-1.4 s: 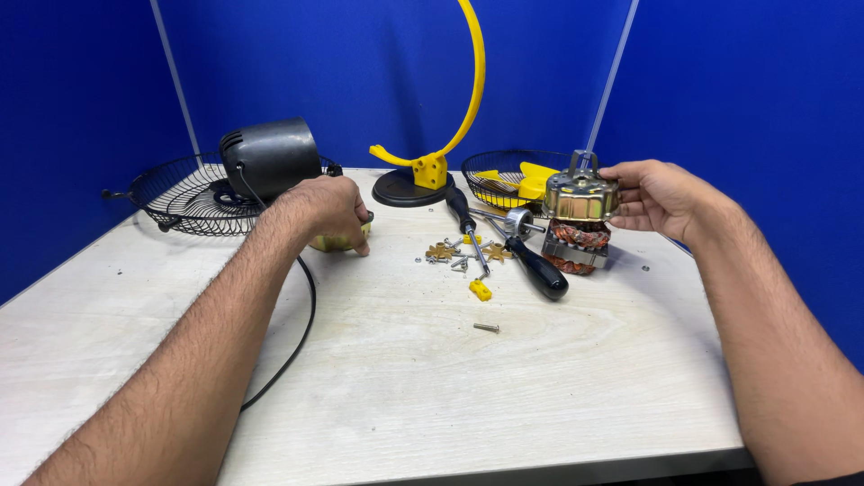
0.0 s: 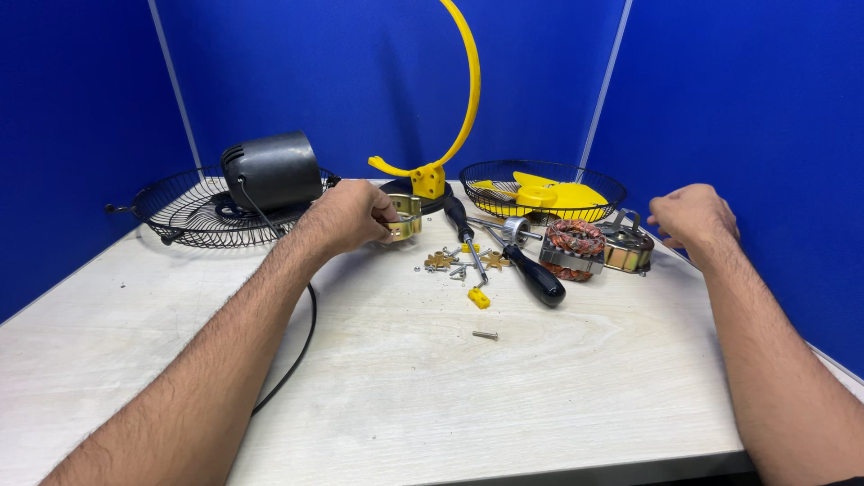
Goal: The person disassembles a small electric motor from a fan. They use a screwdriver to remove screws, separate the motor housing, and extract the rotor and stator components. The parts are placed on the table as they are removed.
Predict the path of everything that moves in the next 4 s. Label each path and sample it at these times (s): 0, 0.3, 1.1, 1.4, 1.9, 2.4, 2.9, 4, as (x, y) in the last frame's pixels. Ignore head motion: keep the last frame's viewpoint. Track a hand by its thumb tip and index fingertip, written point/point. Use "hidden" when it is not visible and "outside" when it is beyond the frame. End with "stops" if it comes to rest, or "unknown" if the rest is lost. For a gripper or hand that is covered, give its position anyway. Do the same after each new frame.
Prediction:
brass motor housing cup: (398, 219) (384, 227) (374, 226) (373, 228) (371, 232) stops
fan stand with yellow curved arm and black base: (428, 178) (428, 178) (428, 178) (425, 182) (428, 184) (416, 147) (398, 163) (393, 131)
slim black-handled screwdriver: (463, 229) (463, 229) (463, 229) (463, 229) (463, 229) (463, 229) (463, 229) (462, 251)
left hand: (391, 238)/(391, 229) (377, 245)/(377, 232) (388, 218)/(385, 206) (394, 224)/(391, 210) (396, 225)/(391, 209) (405, 180)/(365, 135) (432, 172)/(389, 170) (341, 105)/(393, 135)
right hand: (663, 213)/(659, 215) (642, 192)/(635, 193) (454, 160)/(479, 144) (446, 138)/(459, 125) (446, 140)/(446, 138) (435, 68)/(434, 72) (384, 77)/(378, 71) (472, 249)/(456, 241)

